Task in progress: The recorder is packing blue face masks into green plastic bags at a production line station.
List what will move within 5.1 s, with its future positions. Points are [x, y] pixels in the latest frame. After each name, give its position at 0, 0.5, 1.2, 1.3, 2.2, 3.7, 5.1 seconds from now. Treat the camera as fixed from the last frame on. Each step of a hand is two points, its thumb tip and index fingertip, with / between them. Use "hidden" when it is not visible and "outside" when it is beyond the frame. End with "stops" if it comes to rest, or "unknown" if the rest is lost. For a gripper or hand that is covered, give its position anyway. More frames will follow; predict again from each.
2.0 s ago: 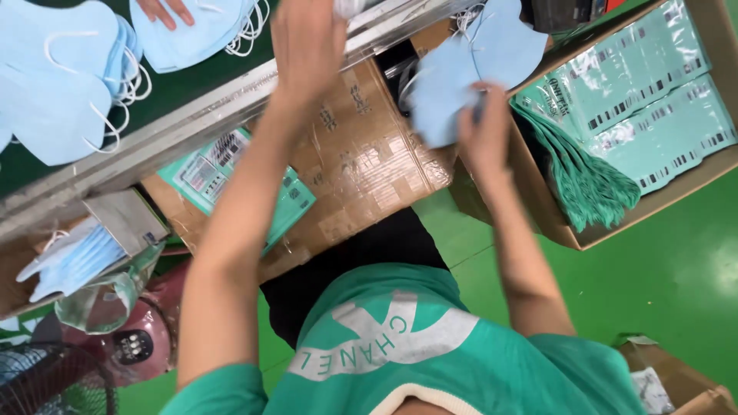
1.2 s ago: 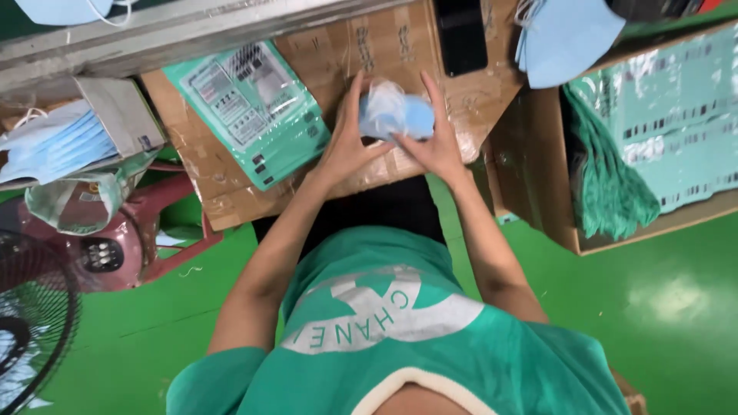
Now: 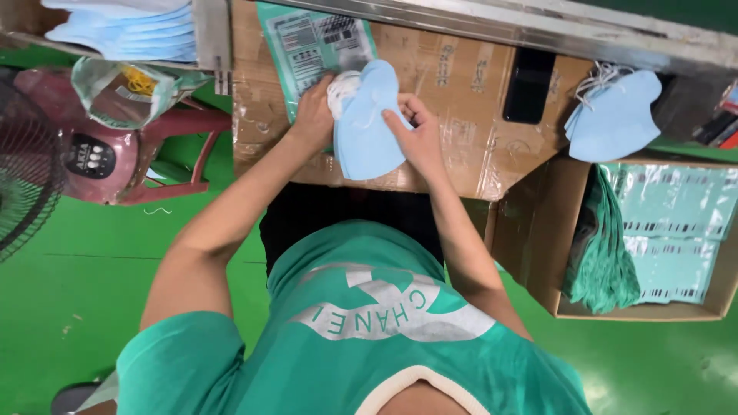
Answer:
small stack of blue face masks: [367, 121] [389, 114] [402, 94] [406, 72] [430, 165] hidden hidden
green plastic bag: [321, 63] [352, 68] [363, 55] [388, 64] [438, 154] hidden hidden
left hand: [345, 107]/[351, 85] [374, 106]/[370, 103] [380, 111]/[368, 99] [403, 132]/[401, 121] [394, 115]/[395, 110] outside [402, 140]/[404, 108]
right hand: [393, 111]/[395, 93] [394, 110]/[405, 100] [409, 131]/[400, 121] [418, 119]/[409, 113] [494, 116]/[498, 124] unknown

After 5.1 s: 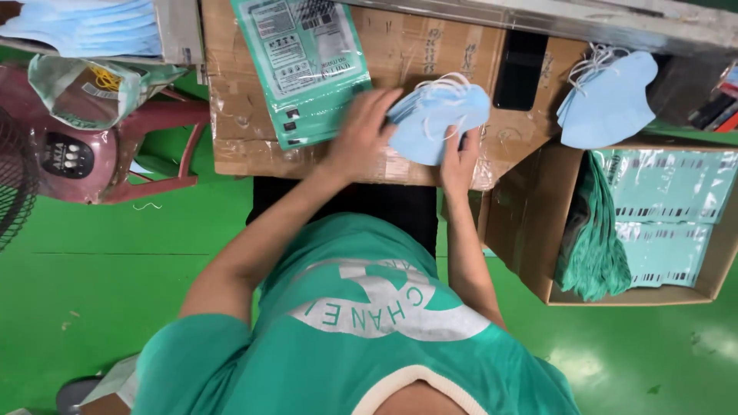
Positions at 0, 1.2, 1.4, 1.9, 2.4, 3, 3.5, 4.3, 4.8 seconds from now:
small stack of blue face masks: [438, 119] [399, 124] [400, 107] [398, 64] [430, 132] [432, 165] hidden hidden hidden
green plastic bag: [302, 55] [396, 65] [376, 53] [412, 67] [465, 126] [467, 160] [708, 83] hidden hidden
stack of green plastic bags: [309, 75] [309, 75] [309, 75] [309, 75] [309, 75] [309, 75] [331, 50] [314, 60] [316, 59]
left hand: [390, 128]/[390, 94] [351, 103]/[326, 82] [370, 115]/[360, 100] [412, 169]/[413, 164] [396, 107]/[396, 96] [422, 128]/[417, 121] [308, 56]/[300, 33] [258, 55]/[259, 46] [287, 81]/[246, 51]
right hand: [449, 130]/[460, 109] [413, 111]/[422, 101] [410, 104]/[440, 81] [412, 121]/[406, 116] [479, 129]/[505, 111] [464, 132]/[468, 128] [630, 96]/[612, 70] [356, 70]/[372, 39] outside

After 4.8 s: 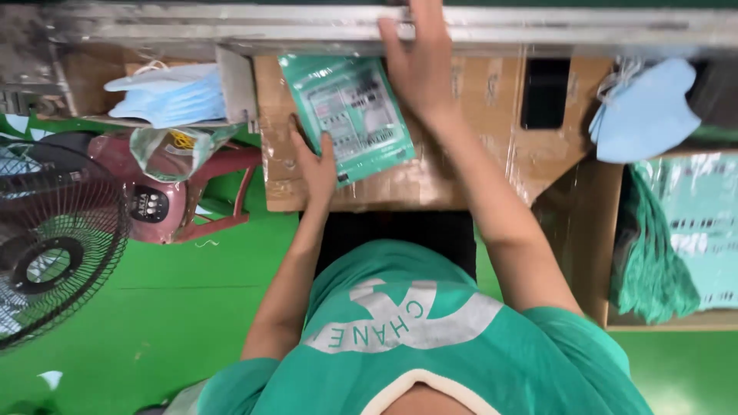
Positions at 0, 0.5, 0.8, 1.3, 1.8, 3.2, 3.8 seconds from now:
small stack of blue face masks: outside outside [442, 103] [487, 145] [465, 136] [396, 125] [393, 113]
green plastic bag: [348, 115] [342, 108] [342, 108] [342, 108] [335, 122] [323, 116] [367, 116]
left hand: [324, 138]/[290, 117] [336, 92]/[322, 47] [420, 118]/[419, 90] [469, 173]/[463, 120] [357, 162]/[362, 146] [376, 139]/[364, 125] [416, 195]/[423, 182]
right hand: [384, 22]/[399, 1] outside [490, 102]/[508, 57] [475, 170]/[512, 125] [485, 136]/[486, 122] [409, 136]/[409, 121] [431, 142]/[432, 131]

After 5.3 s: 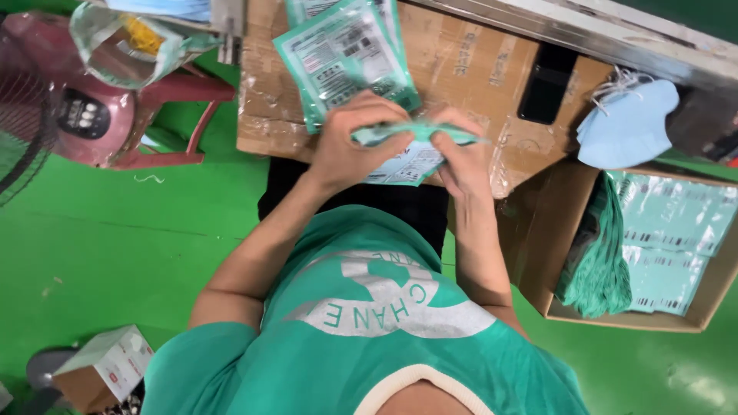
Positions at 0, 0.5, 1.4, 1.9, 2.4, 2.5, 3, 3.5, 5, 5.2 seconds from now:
small stack of blue face masks: [406, 161] [420, 145] outside outside hidden hidden hidden hidden hidden hidden
green plastic bag: [413, 152] [384, 153] [565, 51] [565, 51] [565, 51] [565, 51] [565, 51] [565, 51] hidden hidden
thick stack of blue face masks: [627, 123] [627, 123] [627, 123] [627, 123] [627, 123] [627, 123] [627, 123] [627, 123] hidden [577, 127]
left hand: [403, 130]/[400, 121] [383, 140]/[371, 130] [216, 106]/[216, 105] [165, 76]/[159, 75] [117, 48]/[102, 63] [130, 53]/[112, 60] [120, 39]/[112, 68] [119, 38]/[108, 43] [474, 113]/[488, 97] [483, 144]/[495, 132]
right hand: [438, 131]/[438, 117] [425, 124]/[425, 112] [509, 87]/[501, 88] [482, 89]/[472, 86] [458, 92]/[452, 90] [451, 93]/[445, 92] [437, 96]/[430, 96] [425, 95]/[417, 96] unknown

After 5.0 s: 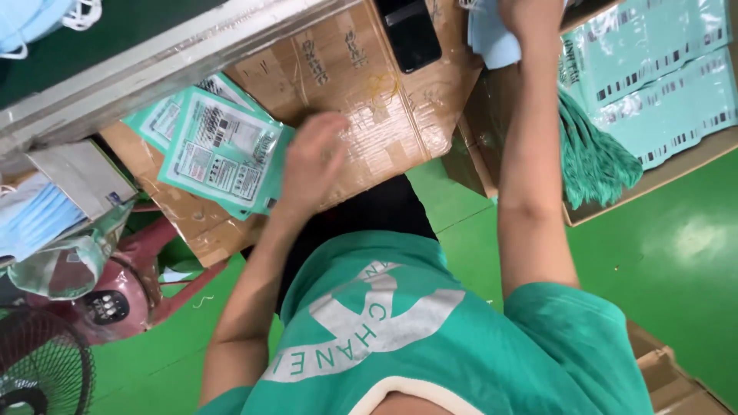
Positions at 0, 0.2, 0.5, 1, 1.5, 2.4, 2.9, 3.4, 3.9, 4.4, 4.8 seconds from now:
thick stack of blue face masks: hidden [504, 18] [502, 24] [475, 63] [382, 113] [374, 164] [385, 170] [329, 178] [360, 180] [296, 173] [302, 181]
yellow rubber band: [384, 86] [384, 86] [384, 86] [384, 86] [384, 86] [384, 86] hidden hidden hidden [365, 114] [359, 114]
left hand: [344, 145]/[343, 127] [378, 156]/[380, 139] [404, 150]/[408, 136] [417, 132]/[385, 78] [373, 146]/[361, 123] [375, 177]/[361, 120] [369, 185]/[368, 138] [321, 187]/[317, 166] [352, 189]/[354, 161] [297, 187]/[293, 162] [297, 193]/[286, 169]

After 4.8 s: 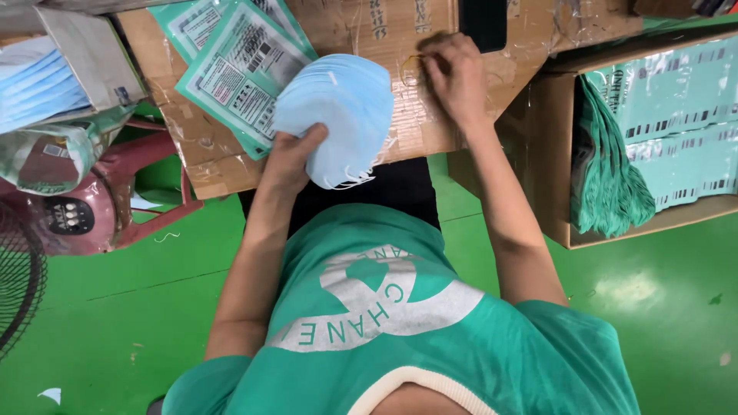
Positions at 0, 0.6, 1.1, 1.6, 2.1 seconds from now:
thick stack of blue face masks: [334, 118] [341, 121] [343, 123] [397, 128] [358, 125]
yellow rubber band: [415, 62] [432, 66] [424, 69] [430, 89] [440, 119]
left hand: [321, 131]/[314, 104] [327, 132]/[325, 107] [330, 131]/[330, 109] [375, 152]/[374, 97] [385, 128]/[397, 95]
right hand: [428, 58]/[426, 49] [440, 53]/[438, 49] [433, 62]/[436, 56] [424, 102]/[414, 81] [466, 111]/[450, 104]

